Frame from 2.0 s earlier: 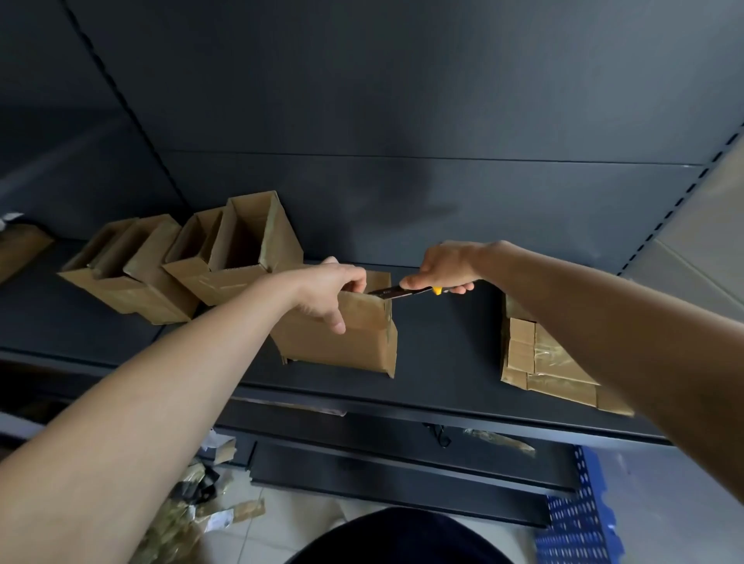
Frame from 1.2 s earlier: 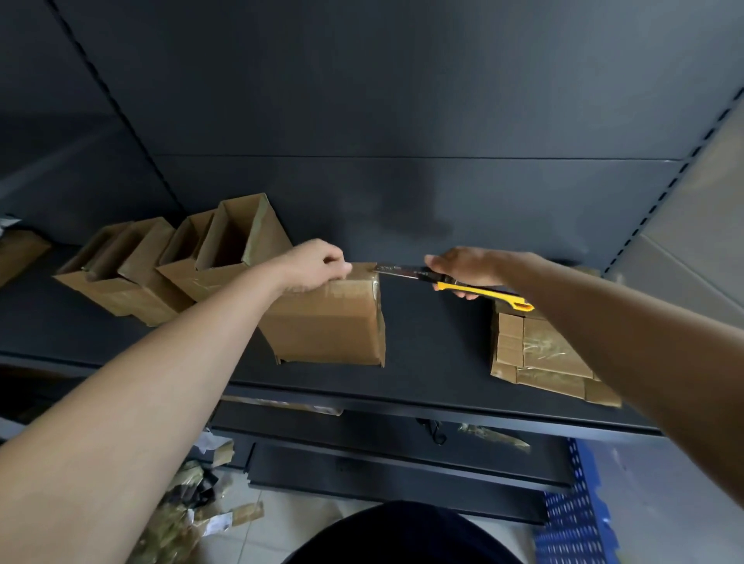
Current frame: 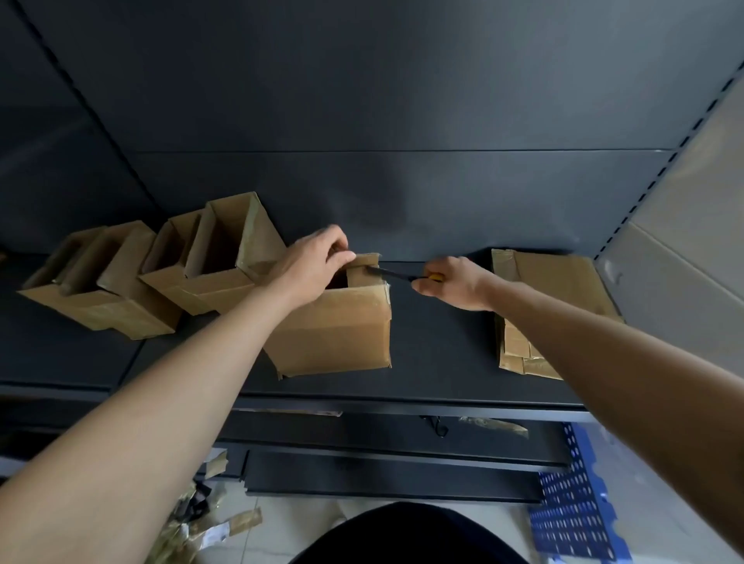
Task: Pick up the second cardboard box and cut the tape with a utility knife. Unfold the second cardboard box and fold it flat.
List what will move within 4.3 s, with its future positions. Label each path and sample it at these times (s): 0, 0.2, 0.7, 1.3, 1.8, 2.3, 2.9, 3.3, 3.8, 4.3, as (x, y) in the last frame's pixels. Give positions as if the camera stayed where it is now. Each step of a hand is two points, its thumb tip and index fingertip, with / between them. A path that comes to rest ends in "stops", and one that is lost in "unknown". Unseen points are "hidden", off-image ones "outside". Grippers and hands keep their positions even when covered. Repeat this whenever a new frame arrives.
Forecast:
yellow and black utility knife: (428, 278) (446, 292) (423, 340) (424, 353) stops
brown cardboard box: (331, 320) (328, 320) (324, 319) (323, 322) (338, 296) (372, 260) (510, 275) (513, 312) (467, 313) (456, 319)
left hand: (353, 248)/(345, 246) (325, 263)/(311, 238) (295, 281)/(226, 259) (309, 277)/(235, 266) (298, 263)/(274, 256) (287, 222)/(290, 204) (448, 272)/(441, 272) (462, 326)/(454, 318) (426, 325)/(410, 314) (392, 289)/(391, 277)
right hand: (414, 282)/(431, 291) (435, 294)/(450, 304) (411, 294)/(420, 302) (338, 284)/(379, 250) (367, 254)/(394, 231) (411, 219)/(410, 231) (558, 272)/(581, 284) (568, 307)/(567, 313) (518, 311)/(517, 311) (478, 270)/(472, 261)

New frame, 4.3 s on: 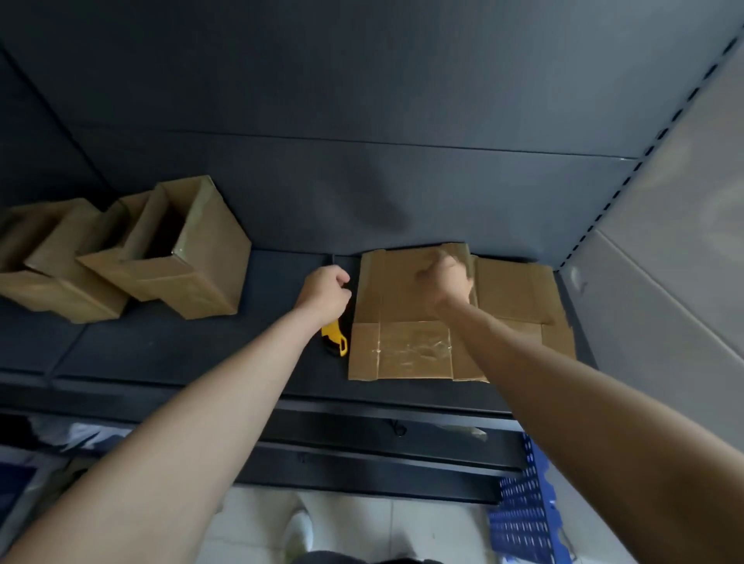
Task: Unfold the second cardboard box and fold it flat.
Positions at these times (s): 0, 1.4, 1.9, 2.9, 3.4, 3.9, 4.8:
yellow and black utility knife: (334, 333) (246, 242) (241, 242) (123, 222) (193, 179) (274, 193) (259, 268)
brown cardboard box: (189, 248) (257, 258) (294, 290) (280, 296) (283, 297) (283, 297) (271, 304)
left hand: (343, 286)/(345, 273) (171, 230)/(177, 240) (241, 244)/(234, 251) (253, 271)/(227, 239) (256, 271)/(231, 241) (255, 271)/(231, 241) (222, 248)/(178, 232)
right hand: (433, 272)/(430, 262) (313, 212)/(321, 230) (310, 235)/(333, 238) (271, 240)/(274, 239) (300, 233)/(293, 240) (350, 234)/(346, 239) (287, 244)/(311, 263)

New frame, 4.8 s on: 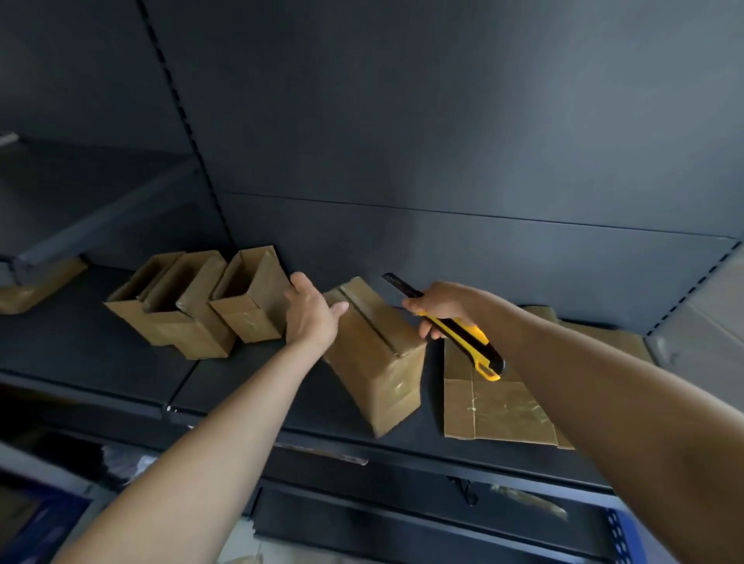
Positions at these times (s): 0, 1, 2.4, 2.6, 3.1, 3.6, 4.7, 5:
yellow and black utility knife: (453, 330) (456, 262) (471, 339) (467, 337) (486, 345) (487, 334) (485, 346) (495, 343)
brown cardboard box: (372, 355) (372, 360) (359, 358) (360, 359) (363, 357) (360, 355) stops
left hand: (344, 302)/(308, 285) (371, 358)/(366, 294) (397, 361)/(390, 323) (397, 363)/(391, 327) (394, 357)/(390, 322) (381, 316)/(385, 321) (373, 305)/(374, 311) (371, 306)/(385, 303)
right hand: (401, 301)/(416, 319) (407, 296)/(386, 293) (443, 325)/(456, 341) (443, 327)/(457, 340) (449, 345)/(475, 354) (450, 310)/(444, 329) (440, 327)/(455, 339) (452, 309)/(461, 318)

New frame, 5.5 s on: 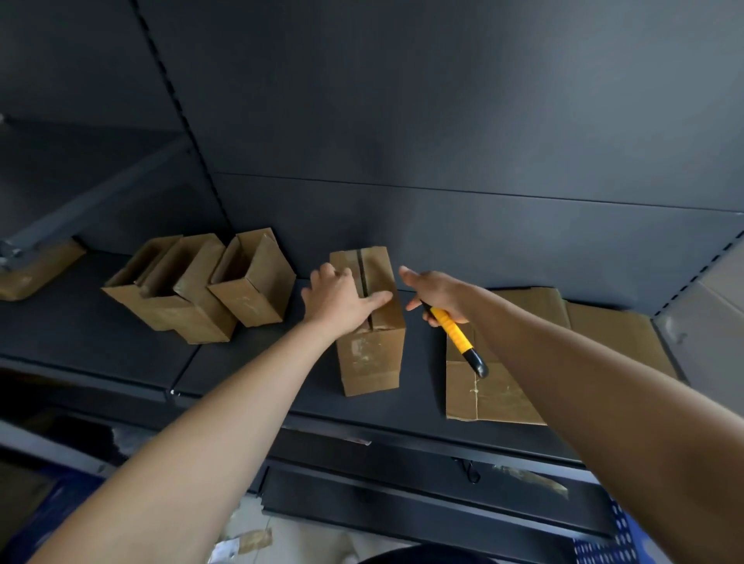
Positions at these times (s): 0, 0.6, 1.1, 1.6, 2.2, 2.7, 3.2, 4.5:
yellow and black utility knife: (449, 329) (460, 318) (448, 302) (439, 302) (440, 313) (476, 311) (471, 323) (418, 371)
brown cardboard box: (370, 323) (339, 333) (341, 338) (339, 333) (350, 335) (336, 324) (337, 326) (327, 325)
left hand: (385, 289)/(344, 274) (338, 330)/(329, 277) (353, 324)/(345, 309) (335, 325)/(332, 316) (345, 321)/(342, 312) (343, 284)/(333, 279) (344, 296)/(344, 270) (290, 282)/(295, 275)
right hand: (400, 266)/(411, 284) (416, 278)/(418, 295) (426, 289)/(431, 306) (412, 301)/(424, 312) (412, 317)/(424, 327) (430, 280)/(441, 305) (418, 318)/(429, 323) (392, 331)/(406, 336)

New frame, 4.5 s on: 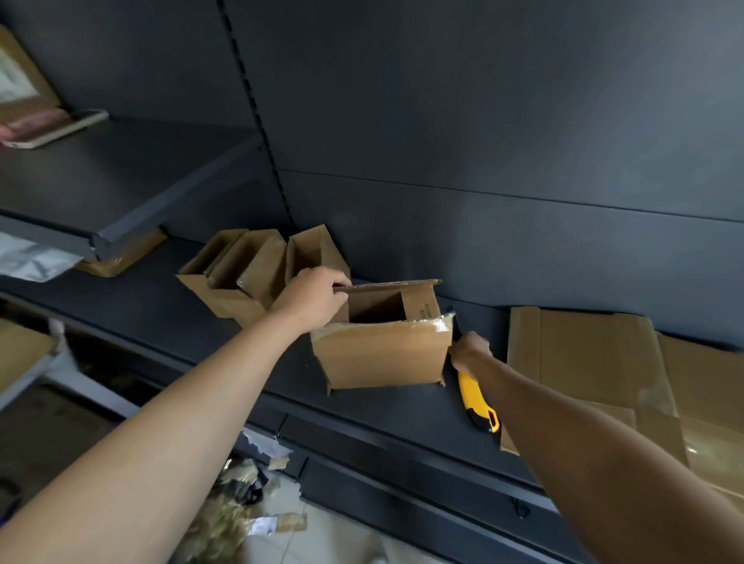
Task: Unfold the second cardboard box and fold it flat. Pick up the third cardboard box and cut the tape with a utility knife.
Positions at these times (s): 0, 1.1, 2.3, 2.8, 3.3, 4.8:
yellow and black utility knife: (471, 390) (479, 379) (479, 379) (479, 379) (479, 379) (492, 347)
brown cardboard box: (381, 337) (387, 337) (583, 366) (592, 398) (563, 402) (563, 402)
small brown cardboard box: (314, 252) (314, 252) (314, 252) (314, 252) (314, 252) (417, 367)
left hand: (347, 288)/(352, 280) (344, 293)/(290, 259) (473, 275)/(474, 288) (540, 384)/(524, 365) (379, 294)/(378, 279) (370, 307)/(371, 323)
right hand: (447, 344)/(461, 351) (396, 305)/(436, 261) (643, 347)/(655, 354) (669, 389)/(657, 394) (460, 309)/(462, 304) (450, 296)/(466, 326)

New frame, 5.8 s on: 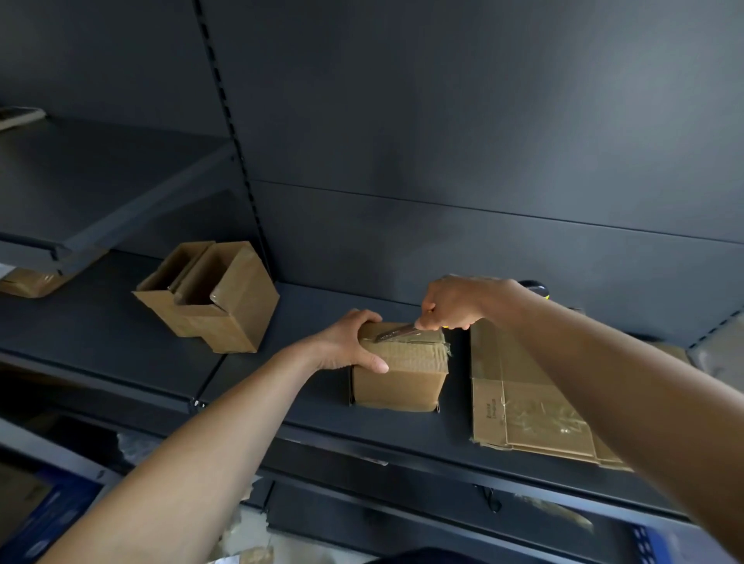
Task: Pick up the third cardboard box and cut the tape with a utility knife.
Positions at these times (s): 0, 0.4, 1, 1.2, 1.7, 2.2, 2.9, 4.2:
yellow and black utility knife: (416, 327) (496, 291) (507, 287) (501, 288) (507, 291) (501, 302) (511, 292) (527, 303)
right hand: (415, 323)/(434, 330) (411, 322)/(427, 326) (444, 316)/(445, 327) (438, 321)/(439, 325) (439, 316)/(437, 318) (430, 318)/(426, 322) (448, 320)/(447, 330) (458, 330)/(451, 329)

